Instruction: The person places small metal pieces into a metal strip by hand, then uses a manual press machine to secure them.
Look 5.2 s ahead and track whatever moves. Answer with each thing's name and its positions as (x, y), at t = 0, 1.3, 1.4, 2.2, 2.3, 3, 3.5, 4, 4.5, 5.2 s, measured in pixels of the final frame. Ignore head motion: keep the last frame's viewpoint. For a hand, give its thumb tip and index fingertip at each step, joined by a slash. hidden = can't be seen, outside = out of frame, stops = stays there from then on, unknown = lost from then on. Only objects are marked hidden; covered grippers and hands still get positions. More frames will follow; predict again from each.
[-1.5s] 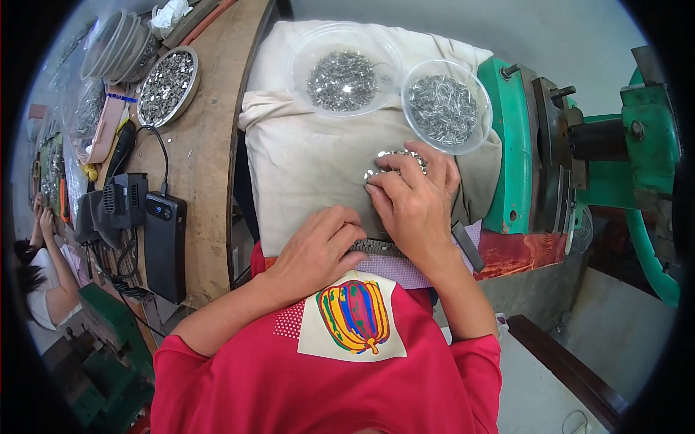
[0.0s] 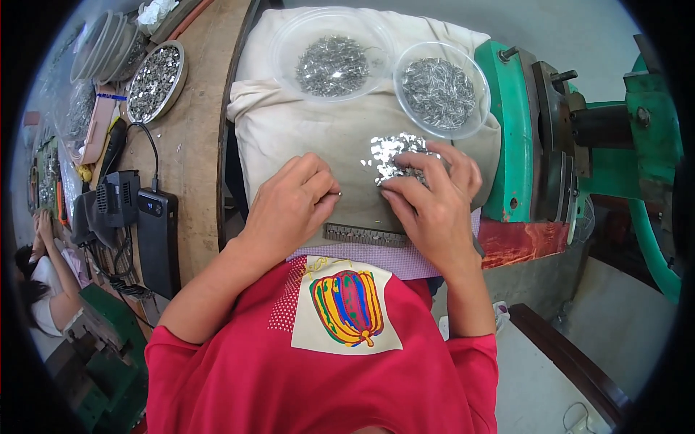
dark slotted metal strip: (367, 235) (367, 235) (367, 235) (376, 237) (377, 238) (384, 238) (382, 238) (387, 238) stops
left hand: (330, 200)/(327, 191) (332, 202)/(333, 192) (334, 201)/(334, 192) (355, 241)/(357, 233) (360, 245)/(363, 236) (367, 245)/(370, 235) (369, 250)/(369, 234) (371, 247)/(371, 235) (372, 249)/(375, 240) (373, 245)/(376, 233)
right hand: (392, 197)/(395, 189) (384, 201)/(384, 192) (387, 203)/(386, 195) (408, 235)/(411, 232) (408, 245)/(411, 242) (402, 238)/(404, 232) (384, 188)/(386, 182) (410, 229)/(412, 223) (400, 245)/(403, 240) (403, 247)/(407, 243)

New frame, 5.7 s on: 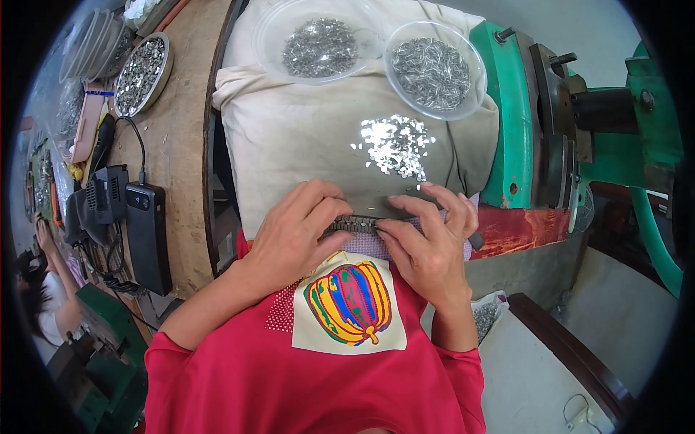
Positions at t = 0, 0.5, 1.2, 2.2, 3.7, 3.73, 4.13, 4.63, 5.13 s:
dark slotted metal strip: (363, 225) (372, 225) (358, 225) (361, 226) (365, 224) (364, 224) (351, 222) (352, 221) (341, 222)
left hand: (344, 240)/(344, 213) (358, 232)/(358, 220) (333, 238)/(331, 222) (332, 231)/(333, 223) (332, 232)/(336, 223) (332, 232)/(336, 222) (332, 232)/(335, 218) (339, 230)/(333, 222) (318, 205)/(318, 193)
right hand: (386, 235)/(388, 228) (390, 231)/(391, 228) (385, 218)/(385, 207) (429, 164)/(431, 155) (399, 239)/(402, 234) (397, 239)/(400, 233) (368, 232)/(366, 225) (371, 236)/(370, 230) (362, 231)/(362, 224)

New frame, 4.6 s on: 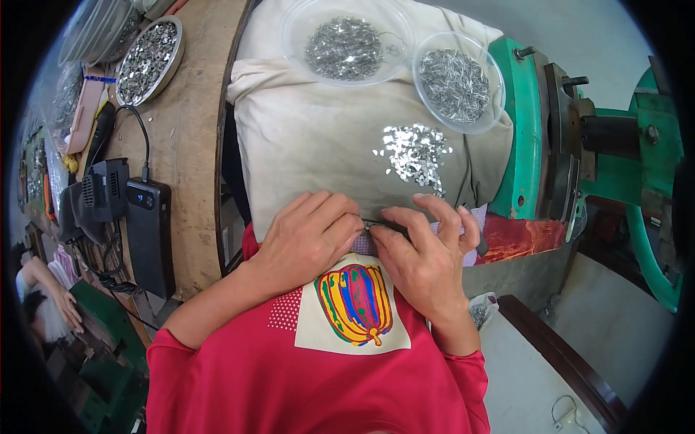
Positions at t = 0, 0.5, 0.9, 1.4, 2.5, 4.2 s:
dark slotted metal strip: (368, 226) (357, 226) (361, 227) (364, 229) (369, 228) (386, 224)
left hand: (354, 234)/(350, 227) (333, 208)/(336, 196) (313, 212)/(320, 197) (337, 235)/(340, 219) (345, 232)/(347, 222) (350, 233)/(354, 209)
right hand: (385, 241)/(385, 236) (377, 236)/(377, 229) (364, 211)/(363, 203) (378, 191)/(383, 182) (392, 238)/(396, 232) (407, 244)/(419, 224)

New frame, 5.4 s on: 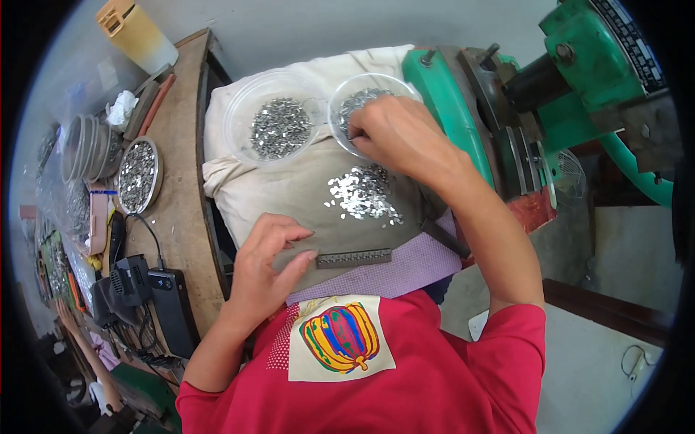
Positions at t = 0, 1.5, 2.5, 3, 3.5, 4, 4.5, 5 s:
left hand: (310, 259)/(305, 235) (369, 116)/(370, 113) (388, 137)/(384, 136) (381, 131)/(381, 131) (365, 164)/(364, 151) (322, 235)/(321, 224) (327, 233)/(326, 224) (326, 231)/(324, 218)
right hand: (366, 137)/(366, 132) (378, 113)/(371, 113) (396, 126)/(393, 131) (392, 117)/(391, 123) (397, 116)/(404, 126) (372, 207)/(375, 208) (361, 221)/(363, 221) (360, 221)/(363, 218)

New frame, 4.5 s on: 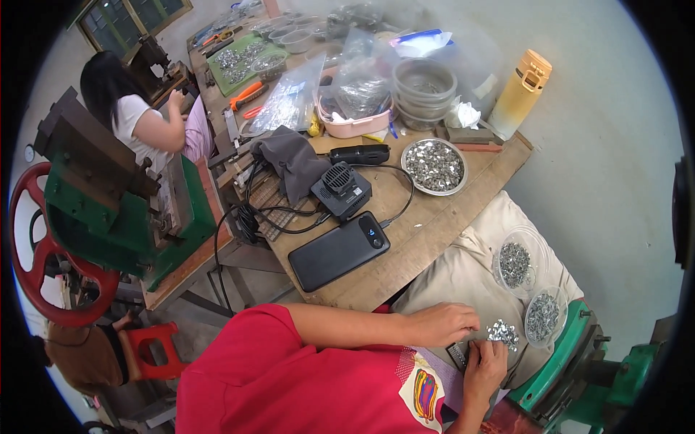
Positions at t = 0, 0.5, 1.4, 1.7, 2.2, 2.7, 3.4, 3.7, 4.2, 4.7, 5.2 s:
left hand: (465, 334)/(470, 330) (465, 332)/(471, 326) (462, 335)/(469, 328) (451, 326)/(462, 321) (448, 327)/(461, 320) (447, 325)/(459, 319) (454, 336)/(461, 327) (455, 335)/(460, 327) (455, 335)/(460, 326) (458, 337)/(463, 328) (446, 328)/(458, 322)
right hand: (476, 347)/(478, 348) (477, 346)/(480, 347) (473, 356)/(478, 356) (469, 352)/(475, 351) (457, 351)/(462, 349) (454, 348)/(459, 346) (454, 356)/(461, 352) (456, 358)/(464, 354) (459, 359)/(465, 355) (462, 363)/(467, 358) (454, 358)/(460, 355)

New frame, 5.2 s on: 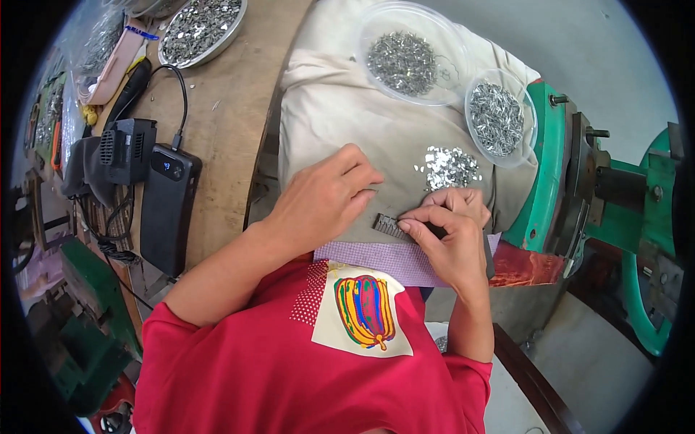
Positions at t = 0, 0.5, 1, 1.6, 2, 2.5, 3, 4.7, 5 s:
left hand: (362, 198)/(374, 181) (362, 200)/(374, 183) (365, 213)/(384, 208) (377, 210)/(384, 200) (373, 201)/(378, 191) (375, 190)/(382, 173) (383, 189)/(389, 174) (359, 190)/(372, 172) (358, 191)/(371, 174)
right hand: (402, 229)/(408, 221) (412, 233)/(418, 223) (416, 233)/(420, 224) (419, 231)/(421, 224) (416, 233)/(421, 225) (399, 210)/(403, 204) (404, 212)/(410, 205) (420, 234)/(423, 226) (469, 196)/(472, 187)

